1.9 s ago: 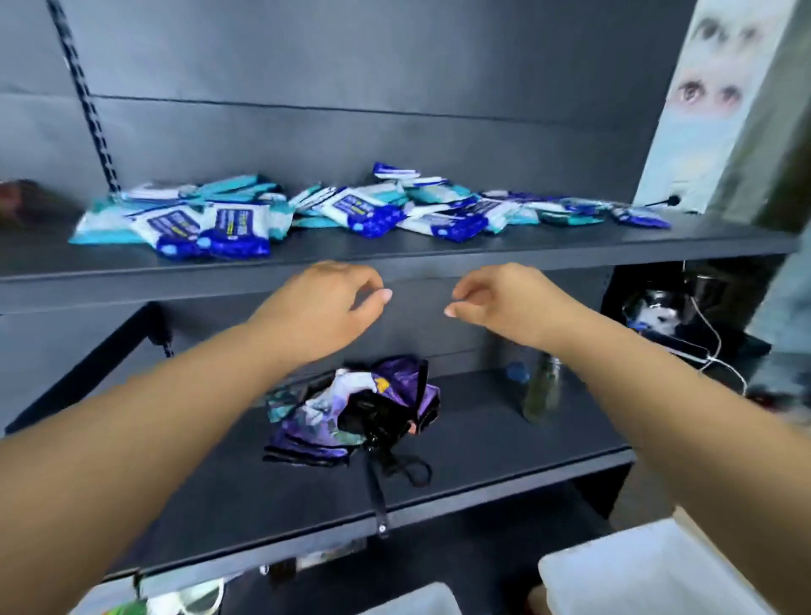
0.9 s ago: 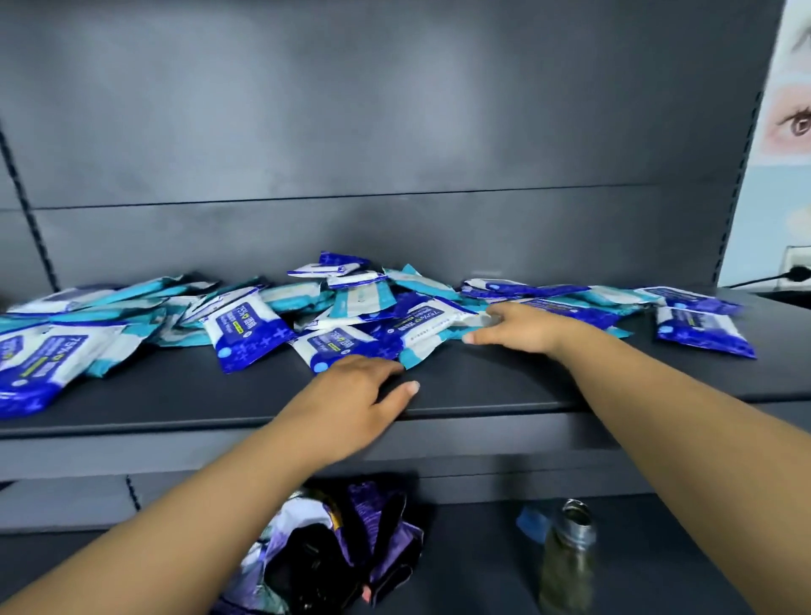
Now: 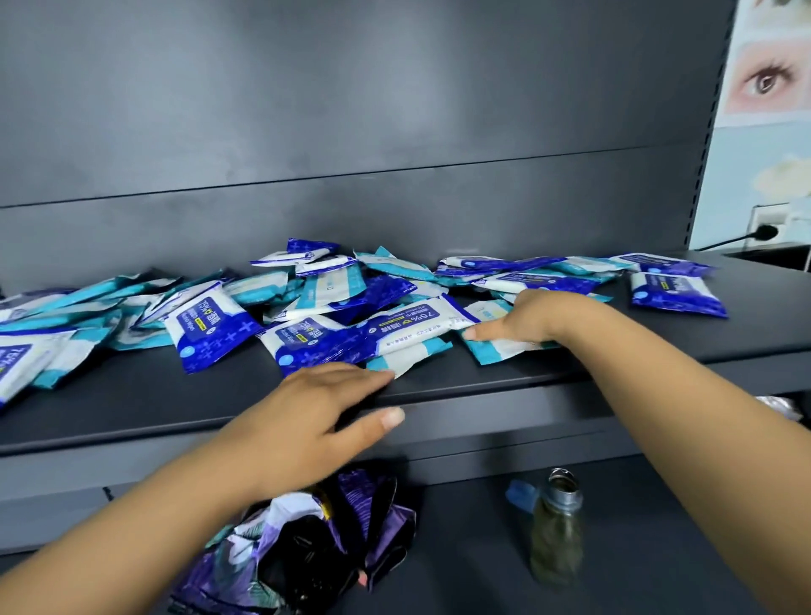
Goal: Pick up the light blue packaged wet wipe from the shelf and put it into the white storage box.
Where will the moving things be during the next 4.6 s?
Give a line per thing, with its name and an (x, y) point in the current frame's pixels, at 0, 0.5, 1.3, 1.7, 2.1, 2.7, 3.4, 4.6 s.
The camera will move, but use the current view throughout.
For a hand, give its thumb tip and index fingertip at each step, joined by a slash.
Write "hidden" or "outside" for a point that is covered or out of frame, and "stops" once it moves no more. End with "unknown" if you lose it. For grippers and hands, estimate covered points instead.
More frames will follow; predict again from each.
light blue wet wipe pack: (504, 330) (560, 326) (514, 301) (206, 610) outside outside outside outside
light blue wet wipe pack: (409, 355) (431, 337) (391, 307) (115, 510) outside outside outside outside
light blue wet wipe pack: (76, 351) (76, 351) (76, 351) (76, 351) hidden hidden hidden outside
left hand: (402, 412)/(407, 363) (456, 352)/(424, 349) (392, 303)/(387, 300) (123, 535)/(132, 504) outside outside outside outside
right hand: (460, 325)/(509, 307) (537, 310)/(571, 324) (500, 287)/(506, 286) (342, 490)/(315, 485) outside outside outside (69, 344)/(51, 363)

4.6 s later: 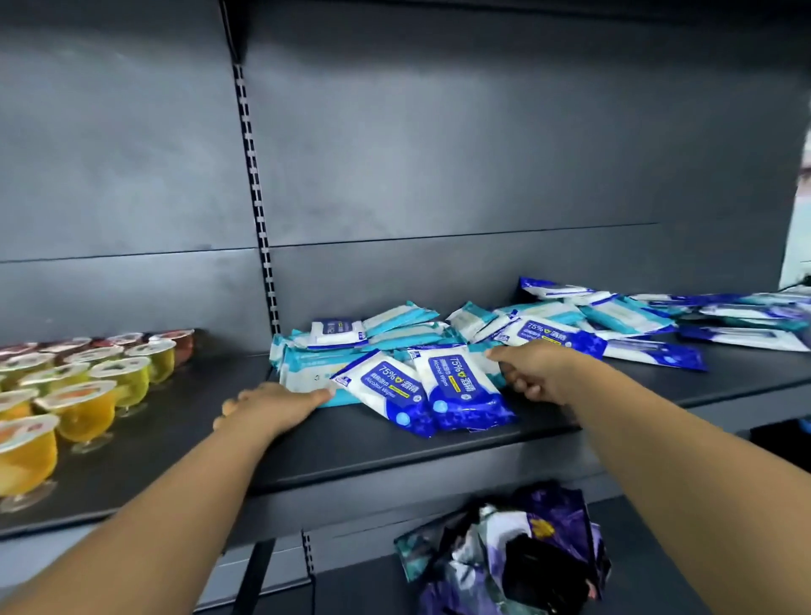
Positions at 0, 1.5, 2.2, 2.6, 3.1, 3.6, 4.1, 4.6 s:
light blue wet wipe pack: (317, 379) (333, 376) outside outside outside outside stops
light blue wet wipe pack: (487, 363) (422, 408) outside outside outside outside stops
left hand: (337, 385)/(270, 388) (387, 384)/(381, 364) outside outside outside outside (532, 485)/(502, 474) (329, 387)/(320, 391)
right hand: (484, 354)/(505, 367) (420, 387)/(410, 387) outside outside outside outside (610, 458)/(619, 455) (418, 340)/(421, 332)

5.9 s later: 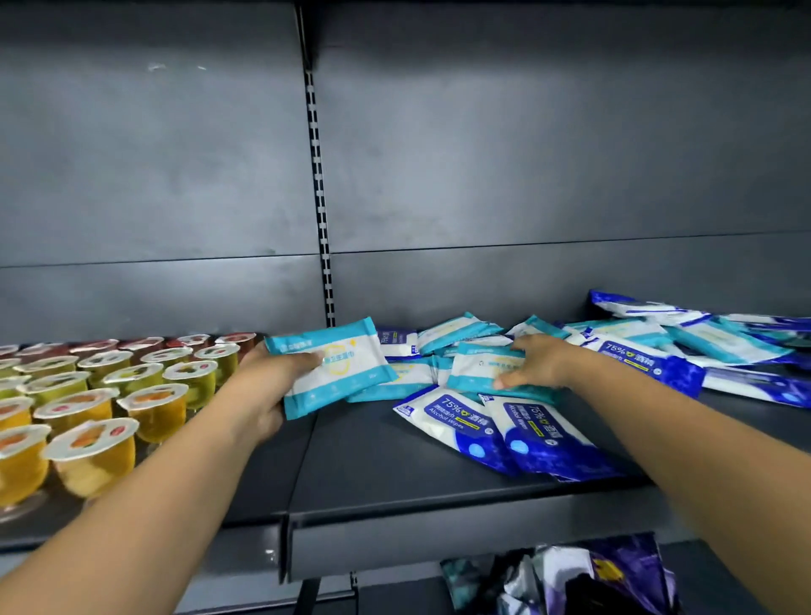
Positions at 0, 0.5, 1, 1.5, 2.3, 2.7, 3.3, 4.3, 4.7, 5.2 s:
light blue wet wipe pack: (332, 366) (597, 549) outside outside outside stops
light blue wet wipe pack: (494, 372) (790, 441) outside outside outside stops
light blue wet wipe pack: (395, 378) (395, 378) (395, 378) (395, 378) (395, 378) (395, 378) (395, 378) (398, 376) (392, 379) (374, 382)
light blue wet wipe pack: hidden hidden hidden hidden hidden hidden (756, 442) (486, 371) (489, 373) (506, 379)
left hand: (324, 357)/(323, 343) (567, 536)/(543, 488) outside outside outside outside (776, 554)/(703, 543) (404, 378)/(393, 343) (391, 380)/(355, 337) (372, 377)/(342, 349)
right hand: (489, 383)/(509, 344) (745, 430)/(752, 427) outside outside outside outside outside (467, 375)/(462, 355) (475, 382)/(469, 357) (500, 384)/(505, 370)

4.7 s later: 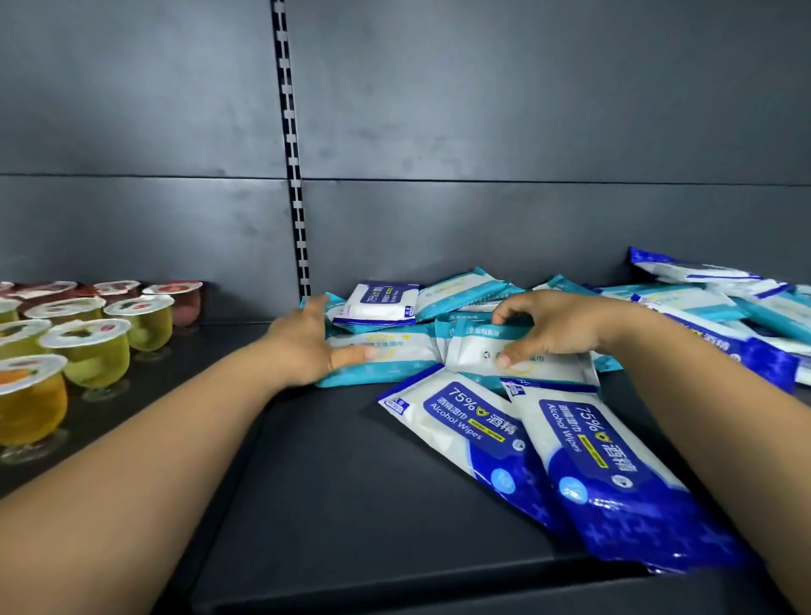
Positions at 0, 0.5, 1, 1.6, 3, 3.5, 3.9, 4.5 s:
light blue wet wipe pack: (380, 354) (355, 359) (524, 277) outside outside stops
light blue wet wipe pack: (520, 356) (541, 362) outside outside outside stops
light blue wet wipe pack: hidden hidden hidden hidden hidden hidden outside (713, 317)
left hand: (379, 354)/(333, 295) (353, 351)/(314, 310) (425, 285)/(435, 276) outside outside unknown
right hand: (490, 362)/(483, 327) (524, 366)/(527, 345) outside outside outside unknown

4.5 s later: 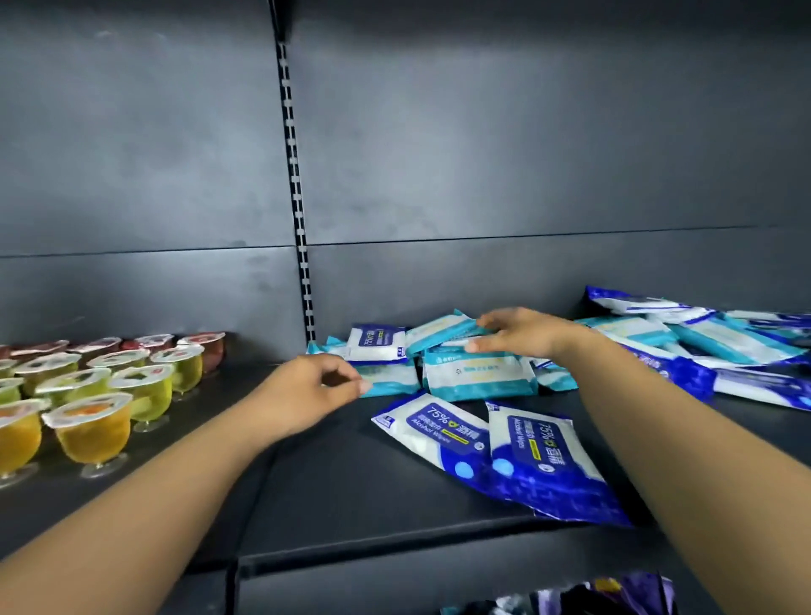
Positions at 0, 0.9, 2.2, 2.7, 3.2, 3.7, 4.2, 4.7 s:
light blue wet wipe pack: (440, 331) (438, 333) outside outside outside outside stops
light blue wet wipe pack: (599, 338) (526, 305) outside outside outside outside stops
left hand: (370, 383)/(366, 388) (452, 334)/(419, 321) outside outside outside outside outside (394, 432)/(365, 410)
right hand: (463, 349)/(472, 328) (527, 303)/(535, 295) outside outside outside outside outside/(800, 571) (491, 448)/(481, 450)

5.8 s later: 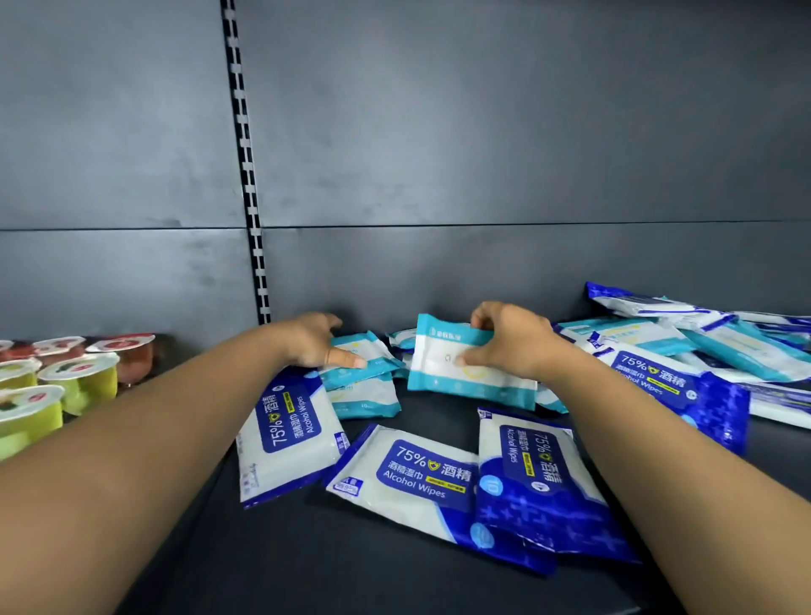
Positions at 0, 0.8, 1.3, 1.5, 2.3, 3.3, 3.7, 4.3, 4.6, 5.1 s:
light blue wet wipe pack: (357, 359) (402, 245) outside outside outside hidden hidden hidden hidden hidden
light blue wet wipe pack: (471, 363) (618, 308) outside outside outside hidden hidden hidden hidden hidden
light blue wet wipe pack: hidden hidden (335, 371) (335, 371) (335, 371) (335, 371) (335, 371) (335, 371) (322, 363) (406, 346)
light blue wet wipe pack: (364, 398) (364, 398) (364, 398) (364, 398) (364, 398) (364, 398) (364, 398) (364, 398) (364, 398) (309, 376)
left hand: (368, 360)/(340, 321) (438, 204)/(419, 200) outside outside outside outside unknown
right hand: (453, 354)/(468, 330) (608, 268)/(604, 277) outside outside outside outside unknown

